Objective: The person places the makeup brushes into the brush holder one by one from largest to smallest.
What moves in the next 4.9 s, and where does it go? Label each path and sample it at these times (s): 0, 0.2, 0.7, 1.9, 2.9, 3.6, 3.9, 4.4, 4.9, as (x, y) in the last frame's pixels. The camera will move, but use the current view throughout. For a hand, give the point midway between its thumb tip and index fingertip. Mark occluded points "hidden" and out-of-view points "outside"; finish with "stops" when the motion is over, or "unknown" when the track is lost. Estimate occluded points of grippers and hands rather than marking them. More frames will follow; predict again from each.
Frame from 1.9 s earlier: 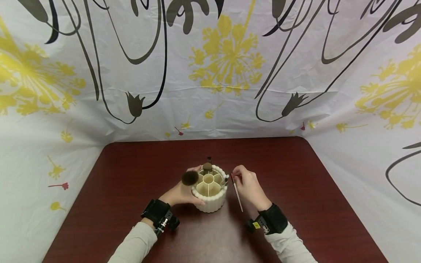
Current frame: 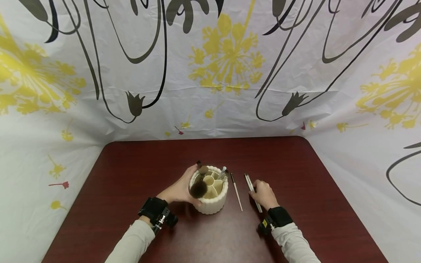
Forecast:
white makeup brush with flat brown tip: (253, 192) (252, 192) (253, 191) (254, 191) (253, 189) (248, 186) (246, 184) (245, 181) (243, 177)
right hand: (255, 191) (255, 190) (256, 192) (257, 193) (258, 191) (251, 186) (248, 184) (248, 183) (246, 181)

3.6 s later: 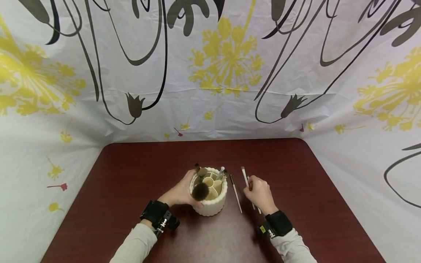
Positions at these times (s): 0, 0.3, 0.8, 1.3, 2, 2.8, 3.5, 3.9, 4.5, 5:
white makeup brush with flat brown tip: (248, 187) (245, 185) (245, 182) (243, 178) (241, 177) (239, 175) (233, 178) (231, 181) (230, 183) (227, 185)
right hand: (251, 188) (248, 185) (248, 184) (246, 182) (244, 179) (242, 178) (235, 181) (233, 183) (231, 186) (228, 187)

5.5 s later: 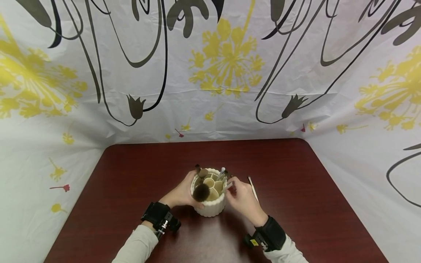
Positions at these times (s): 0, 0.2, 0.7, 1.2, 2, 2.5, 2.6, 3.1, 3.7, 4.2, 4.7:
white makeup brush with flat brown tip: (226, 188) (224, 186) (222, 180) (222, 180) (222, 180) (222, 180) (222, 180) (222, 180) hidden hidden hidden
slim white makeup brush with small tip: (255, 193) (255, 193) (255, 193) (255, 193) (253, 193) (254, 192) (253, 191) (250, 186) (244, 179) (243, 177) (241, 177)
right hand: (230, 189) (231, 189) (245, 187) (254, 191) (257, 194) (257, 191) (257, 190) (254, 186) (248, 182) (246, 180) (245, 178)

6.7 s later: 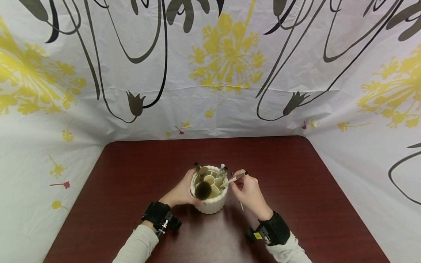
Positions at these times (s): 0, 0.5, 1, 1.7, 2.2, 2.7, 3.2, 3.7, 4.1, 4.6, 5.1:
slim white makeup brush with small tip: (234, 179) (222, 180) stops
thin makeup brush with black tip: (241, 204) (241, 204) (241, 204) (241, 204) (241, 204) (236, 192) (235, 192) (233, 191) (234, 191) (234, 189) (235, 183)
right hand: (235, 182) (233, 182) (239, 180) (243, 184) (243, 189) (242, 192) (241, 194) (240, 196) (240, 196) (242, 195) (241, 187)

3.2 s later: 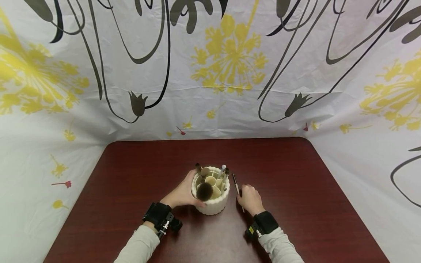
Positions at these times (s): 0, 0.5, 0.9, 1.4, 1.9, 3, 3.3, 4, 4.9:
thin makeup brush with black tip: (239, 193) (237, 193) (238, 192) (238, 190) (240, 184) (249, 182) (249, 182) hidden (231, 181)
right hand: (242, 195) (242, 197) (241, 197) (243, 196) (243, 188) (243, 181) (242, 181) (236, 183) (232, 185)

